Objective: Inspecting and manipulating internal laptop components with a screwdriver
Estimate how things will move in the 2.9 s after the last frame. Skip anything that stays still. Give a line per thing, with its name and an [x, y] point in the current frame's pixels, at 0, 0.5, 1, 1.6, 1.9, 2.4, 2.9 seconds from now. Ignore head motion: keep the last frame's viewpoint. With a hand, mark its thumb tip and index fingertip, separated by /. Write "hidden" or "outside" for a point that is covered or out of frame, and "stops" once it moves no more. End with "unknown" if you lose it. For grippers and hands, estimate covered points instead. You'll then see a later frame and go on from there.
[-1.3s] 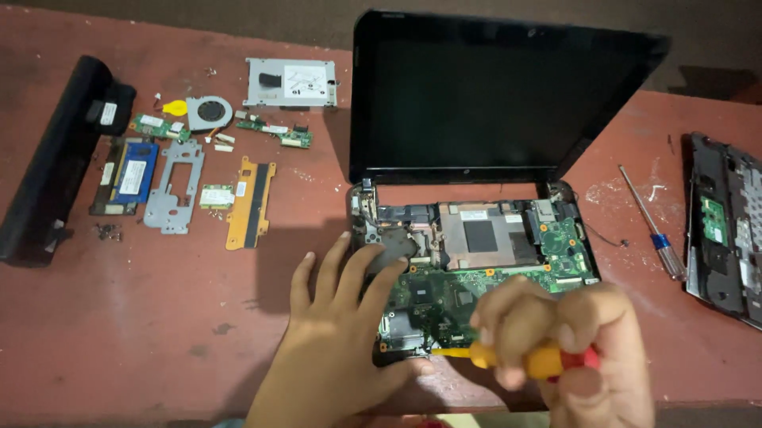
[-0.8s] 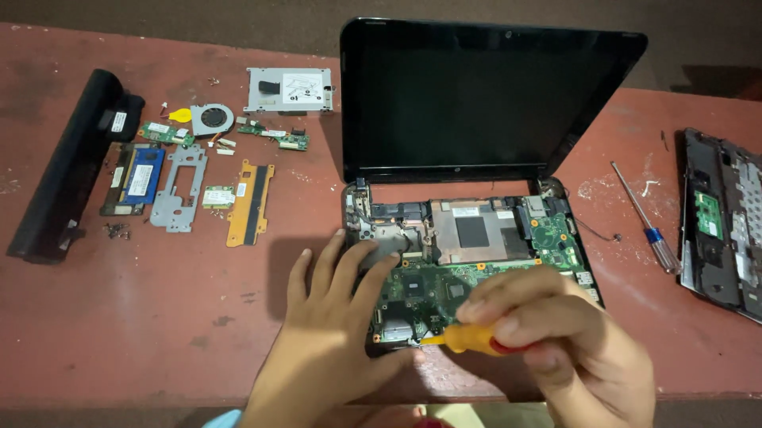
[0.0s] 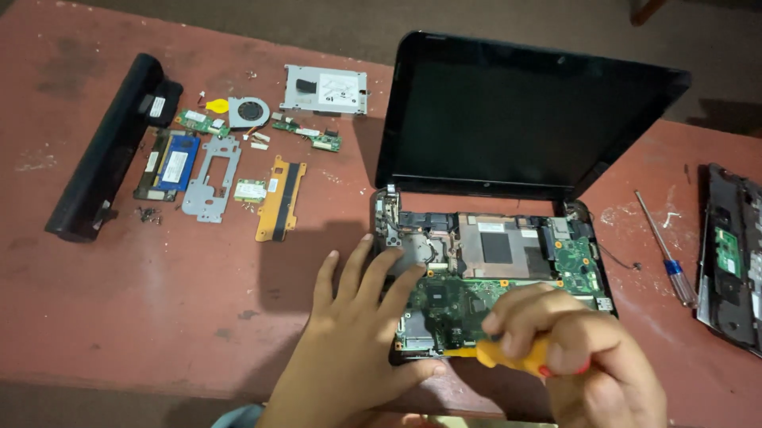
yellow screwdriver with red cap: [510, 354] [508, 348] [538, 382] [527, 361] [554, 360] [542, 354] [523, 348]
left hand: [444, 369]/[419, 272] [434, 370]/[420, 270] [441, 369]/[420, 271] [439, 376]/[436, 282] [424, 366]/[433, 330] [425, 362]/[426, 338] [424, 362]/[424, 342]
right hand: [575, 366]/[538, 356] [553, 376]/[543, 360] outside/[602, 405] [580, 377]/[546, 342] [630, 375]/[610, 348] [628, 382]/[616, 354] [596, 372]/[589, 351]

